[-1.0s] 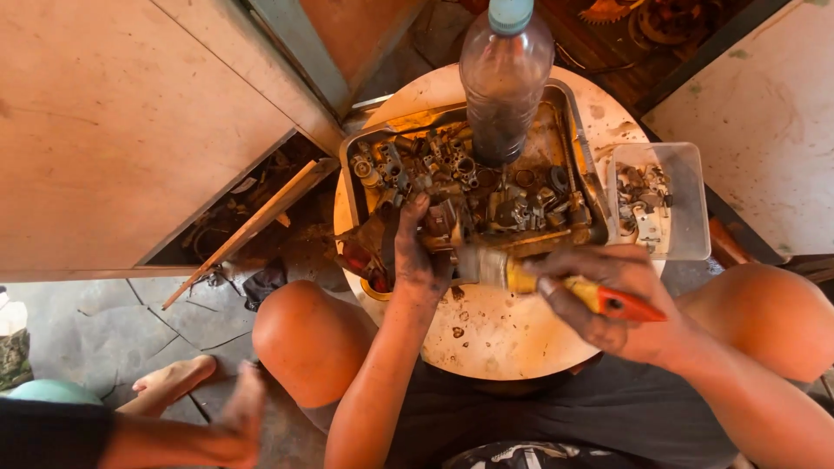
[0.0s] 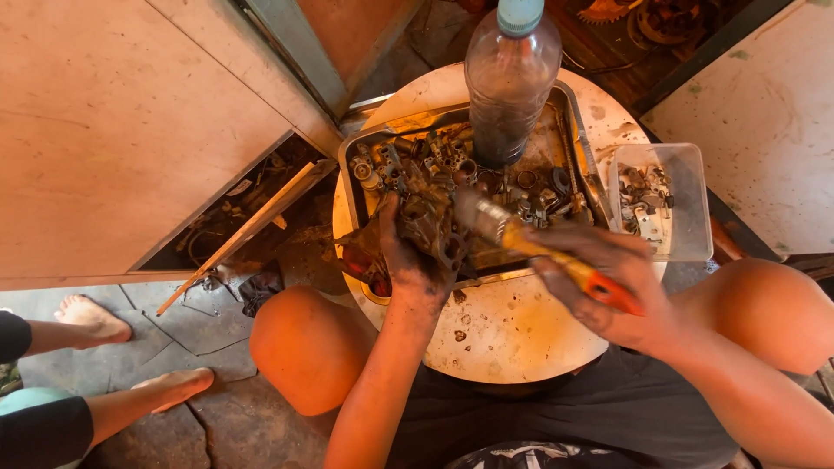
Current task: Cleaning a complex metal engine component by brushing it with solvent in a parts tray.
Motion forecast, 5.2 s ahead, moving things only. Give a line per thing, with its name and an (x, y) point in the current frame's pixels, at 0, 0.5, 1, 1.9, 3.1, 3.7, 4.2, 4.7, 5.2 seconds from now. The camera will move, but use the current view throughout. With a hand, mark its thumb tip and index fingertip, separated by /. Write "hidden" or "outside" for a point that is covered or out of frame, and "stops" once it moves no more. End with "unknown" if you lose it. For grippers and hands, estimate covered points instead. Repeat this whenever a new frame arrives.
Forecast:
paintbrush with yellow and red handle: (545, 253) (536, 279) (546, 237) (467, 303) (549, 311) (531, 278) (528, 249) (521, 269) (533, 256)
metal carburetor body: (431, 227) (438, 225) (434, 223) (373, 215) (389, 224) (452, 222) (434, 222) (442, 222) (430, 224)
dark dirty rag: (365, 254) (365, 254) (365, 254) (434, 272) (492, 328) (510, 327) stops
left hand: (394, 193)/(435, 172) (391, 187)/(455, 177) (384, 173)/(452, 172) (311, 174)/(370, 169) (329, 190)/(390, 181) (414, 184)/(467, 188) (406, 172)/(456, 177) (413, 174)/(454, 175) (407, 166)/(441, 179)
right hand: (545, 276)/(532, 241) (528, 284)/(508, 264) (539, 262)/(517, 242) (469, 300)/(444, 277) (509, 346)/(467, 315) (536, 282)/(513, 256) (526, 253)/(509, 239) (511, 269)/(494, 246) (536, 258)/(520, 223)

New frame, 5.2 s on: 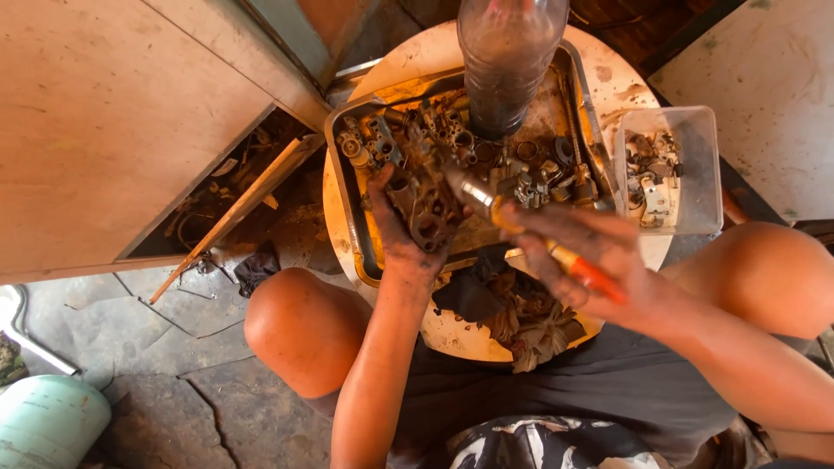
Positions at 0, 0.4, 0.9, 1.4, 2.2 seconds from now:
paintbrush with yellow and red handle: (534, 237) (562, 246) (565, 221) (600, 204) (521, 226)
left hand: (395, 143)/(434, 156) (392, 162)/(432, 146) (410, 174)/(438, 154) (452, 196)/(415, 165) (374, 160)/(406, 141)
right hand: (538, 242)/(521, 204) (545, 253)/(526, 228) (563, 219)/(547, 209) (610, 194)/(588, 197) (507, 245)/(490, 216)

